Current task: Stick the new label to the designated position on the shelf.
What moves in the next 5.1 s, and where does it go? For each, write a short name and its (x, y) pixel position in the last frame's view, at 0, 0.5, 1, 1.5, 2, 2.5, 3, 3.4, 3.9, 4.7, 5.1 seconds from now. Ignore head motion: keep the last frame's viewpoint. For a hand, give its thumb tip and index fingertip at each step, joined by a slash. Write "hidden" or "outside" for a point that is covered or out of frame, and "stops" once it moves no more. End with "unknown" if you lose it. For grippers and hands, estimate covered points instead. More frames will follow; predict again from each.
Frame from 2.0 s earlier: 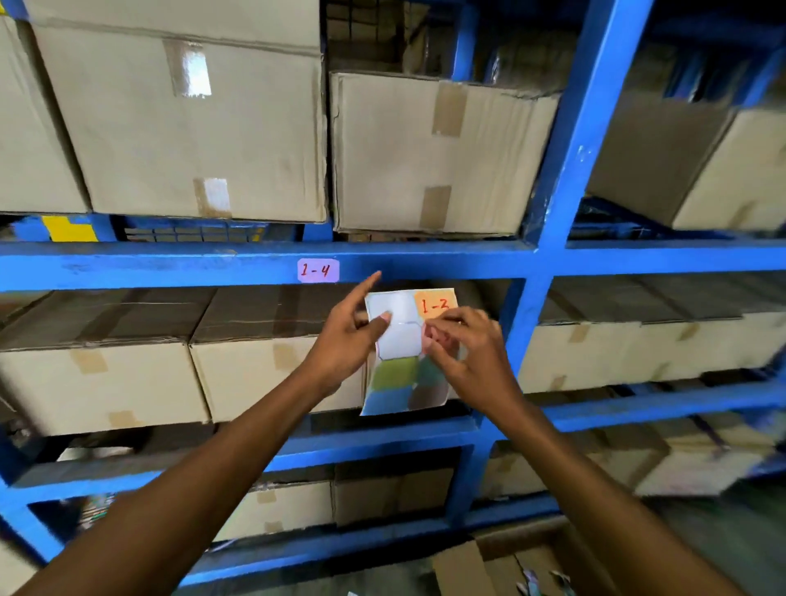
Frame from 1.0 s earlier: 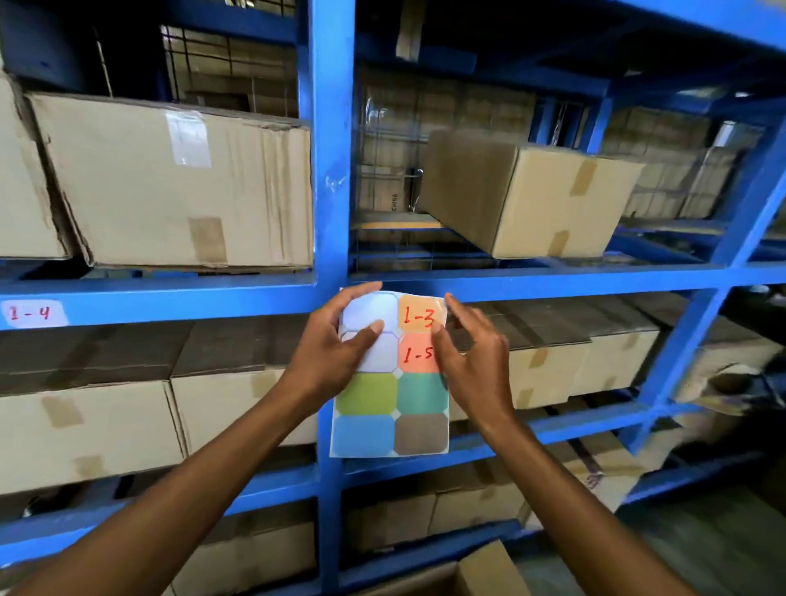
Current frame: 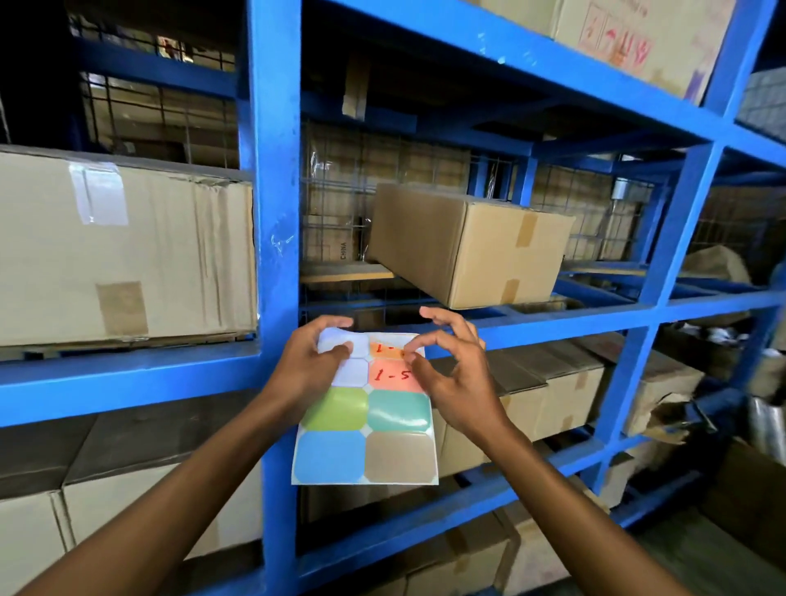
multicolored label sheet: (368, 399) (407, 335) (471, 169) (480, 156) (470, 151) (467, 158) (466, 162) (462, 160) (465, 162) (544, 175) (550, 189)
orange 1-3 label: (391, 348) (468, 242) (562, 67) (566, 57) (558, 58) stops
pink 1-5 label: (394, 376) (435, 322) (491, 170) (498, 159) (485, 150) (483, 154) (483, 160) (479, 156) (481, 158) (566, 162) (577, 171)
left hand: (347, 340)/(354, 320) (407, 278)/(408, 232) (488, 117)/(531, 59) (507, 100)/(556, 42) (496, 96)/(545, 47) (494, 99)/(542, 48) (492, 105)/(542, 49) (490, 100)/(545, 50) (488, 103)/(547, 54) (559, 100)/(579, 23) (575, 106)/(591, 22)
right hand: (407, 355)/(405, 353) (474, 249)/(481, 239) (545, 76)/(577, 53) (553, 58)/(580, 47) (548, 59)/(572, 49) (548, 59)/(569, 42) (574, 71)/(583, 45) (555, 110)/(587, 54) (548, 112)/(587, 50) (567, 170)/(561, 152) (586, 174)/(583, 133)

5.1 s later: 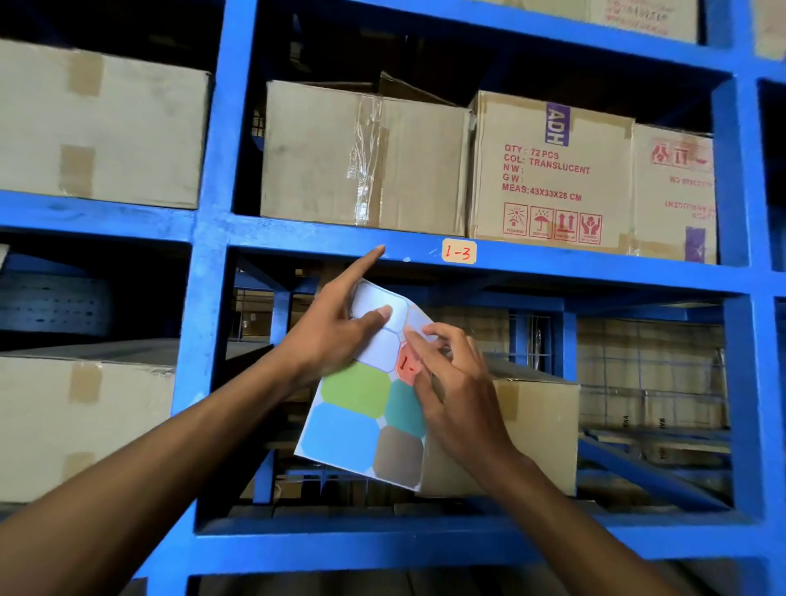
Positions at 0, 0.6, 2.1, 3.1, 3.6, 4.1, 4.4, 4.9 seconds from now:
multicolored label sheet: (375, 385) (356, 395) outside outside outside stops
pink 1-5 label: (408, 365) (391, 371) (456, 571) (444, 553) (441, 551) stops
left hand: (387, 308)/(384, 246) (373, 313)/(369, 253) (440, 558)/(436, 566) (434, 551)/outside (431, 551)/outside stops
right hand: (426, 366)/(409, 329) (397, 364)/(392, 350) (468, 569)/(466, 546) (450, 540)/(430, 499) (446, 540)/(429, 496) (447, 538)/(430, 500) (445, 534)/(432, 498) (460, 530)/(465, 498)

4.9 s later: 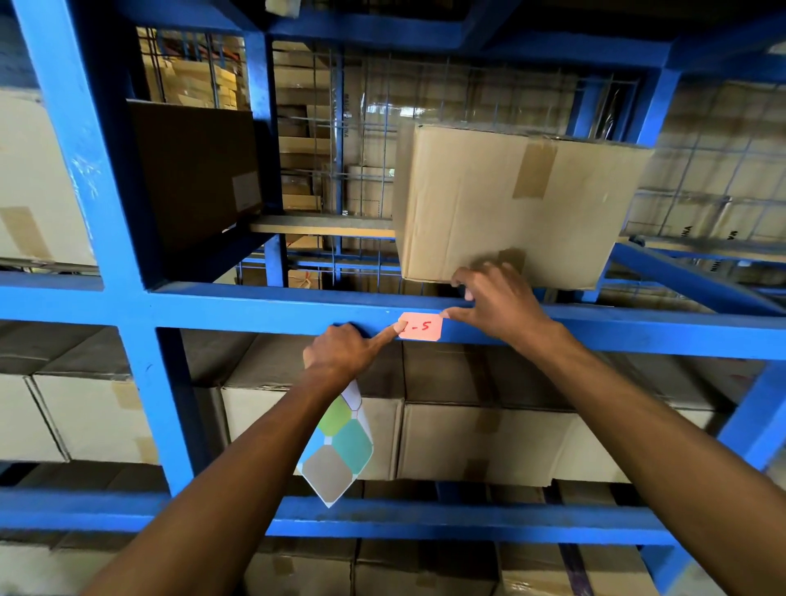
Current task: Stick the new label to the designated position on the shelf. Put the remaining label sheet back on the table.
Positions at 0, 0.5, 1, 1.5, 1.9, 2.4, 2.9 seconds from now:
multicolored label sheet: (335, 430) (345, 427) (367, 439) (398, 562) outside hidden hidden
left hand: (403, 330)/(361, 362) (406, 336)/(356, 358) (405, 385)/(367, 408) (364, 537)/(391, 524) outside unknown
right hand: (441, 310)/(455, 281) (429, 340)/(440, 302) (442, 365)/(440, 295) outside/(481, 583) unknown

